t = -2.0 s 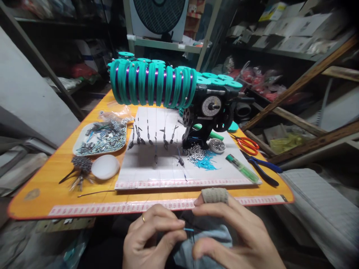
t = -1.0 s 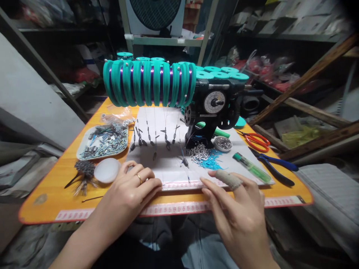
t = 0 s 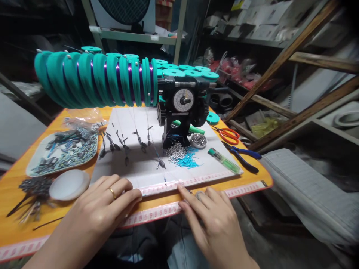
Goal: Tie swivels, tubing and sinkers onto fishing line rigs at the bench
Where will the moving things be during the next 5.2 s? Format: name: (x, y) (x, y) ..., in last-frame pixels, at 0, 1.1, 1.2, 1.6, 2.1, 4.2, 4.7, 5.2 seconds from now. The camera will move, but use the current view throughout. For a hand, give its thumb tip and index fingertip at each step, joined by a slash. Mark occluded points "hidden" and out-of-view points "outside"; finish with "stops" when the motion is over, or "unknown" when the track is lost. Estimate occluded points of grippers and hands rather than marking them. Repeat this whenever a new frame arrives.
fishing line rig with dark sinker: (127, 161) (127, 167) (137, 170) (124, 179) (127, 172) hidden hidden (126, 176)
left hand: (135, 201)/(139, 198) (128, 212)/(137, 216) (131, 221)/(140, 226) (139, 236)/(140, 236) (136, 238)/(127, 217) unknown
right hand: (185, 201)/(178, 183) (173, 224)/(161, 209) (163, 232)/(150, 216) (155, 241)/(145, 247) (154, 233)/(144, 235) (200, 190)/(199, 191) unknown

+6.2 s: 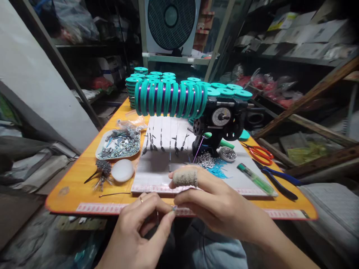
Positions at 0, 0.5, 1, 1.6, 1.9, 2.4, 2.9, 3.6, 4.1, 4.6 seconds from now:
fishing line rig with dark sinker: (171, 163) (192, 169) (177, 172) (178, 165) (179, 169) (190, 173) (193, 163) (177, 178) (176, 180) (186, 162)
small swivel with blue tubing: (174, 209) (179, 212) (183, 214) (183, 216) (183, 217) (191, 225) (199, 228) (211, 231) (209, 233) hidden
left hand: (172, 211)/(173, 226) (167, 212)/(179, 213) (182, 214)/(178, 227) (168, 218)/(185, 223) (181, 215)/(181, 227) (187, 226)/(189, 240) (187, 230)/(205, 237) (215, 234)/(213, 234) (191, 233)/(209, 248) (185, 225)/(199, 231)
right hand: (182, 206)/(175, 204) (180, 196)/(173, 197) (199, 204)/(181, 193) (182, 199)/(171, 204) (202, 204)/(192, 201) (210, 243)/(196, 247) (195, 199)/(182, 202) (241, 252)/(219, 236) (227, 248)/(219, 267) (195, 195)/(187, 201)

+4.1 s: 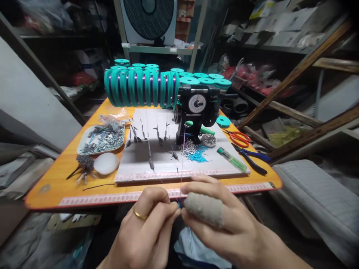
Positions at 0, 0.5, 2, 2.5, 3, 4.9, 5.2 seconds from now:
fishing line rig with dark sinker: (151, 164) (161, 148) (164, 161) (170, 156) (166, 159) (165, 163) (167, 160)
small swivel with blue tubing: (180, 205) hidden (171, 203) (171, 204) (171, 205) hidden hidden
left hand: (165, 208)/(178, 217) (160, 202)/(172, 205) (172, 203)/(167, 214) (165, 205)/(178, 208) (171, 201)/(164, 217) (171, 203)/(171, 214) (171, 206)/(173, 216)
right hand: (191, 214)/(184, 230) (168, 175)/(161, 181) (178, 202)/(173, 213) (168, 181)/(164, 189) (170, 216)/(173, 213) (168, 201)/(168, 202) (177, 194)/(169, 197)

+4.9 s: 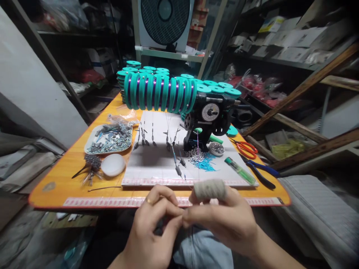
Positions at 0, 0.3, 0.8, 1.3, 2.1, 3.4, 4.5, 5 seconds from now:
fishing line rig with dark sinker: (178, 171) (180, 168) (185, 166) (177, 170) (179, 166) (178, 169) (177, 165) (177, 165)
small swivel with blue tubing: hidden hidden hidden hidden (180, 209) (184, 213) (181, 197) (180, 197)
left hand: (183, 214)/(184, 226) (183, 217)/(185, 229) (179, 216)/(189, 225) (186, 213)/(178, 229) (170, 213)/(181, 218) (179, 189)/(180, 194) (179, 202)/(184, 203) (178, 201)/(185, 201)
right hand: (183, 212)/(182, 214) (191, 205)/(183, 208) (185, 201)/(181, 208) (186, 233)/(189, 234) (190, 210)/(178, 201) (192, 219)/(184, 214) (187, 196)/(183, 195) (188, 198)/(183, 197)

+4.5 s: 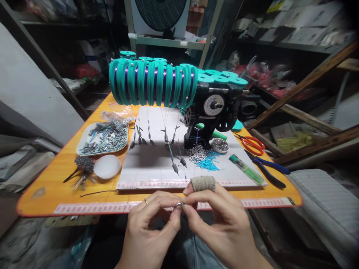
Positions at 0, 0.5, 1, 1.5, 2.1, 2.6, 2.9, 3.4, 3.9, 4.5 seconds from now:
fishing line rig with dark sinker: (175, 167) (176, 167) (179, 164) (180, 165) (174, 168) (175, 170) (161, 176) (160, 177) (159, 177) (163, 176)
small swivel with blue tubing: (180, 205) (180, 205) (176, 202) (179, 206) (176, 219) (177, 231) (155, 244) (135, 243) (141, 237) (159, 223)
left hand: (178, 209)/(184, 212) (177, 209)/(185, 209) (177, 205)/(177, 195) (157, 212)/(157, 213) (166, 227)/(181, 233) (167, 229)/(170, 236) (151, 224)/(152, 231) (98, 198)/(102, 193) (94, 201)/(98, 208) (153, 224)/(159, 228)
right hand: (187, 204)/(182, 203) (188, 206)/(183, 205) (185, 208)/(177, 204) (189, 207)/(183, 206) (188, 219)/(180, 220) (188, 224)/(179, 230) (167, 240)/(158, 249) (150, 234)/(137, 244) (156, 229)/(145, 237) (164, 222)/(160, 224)

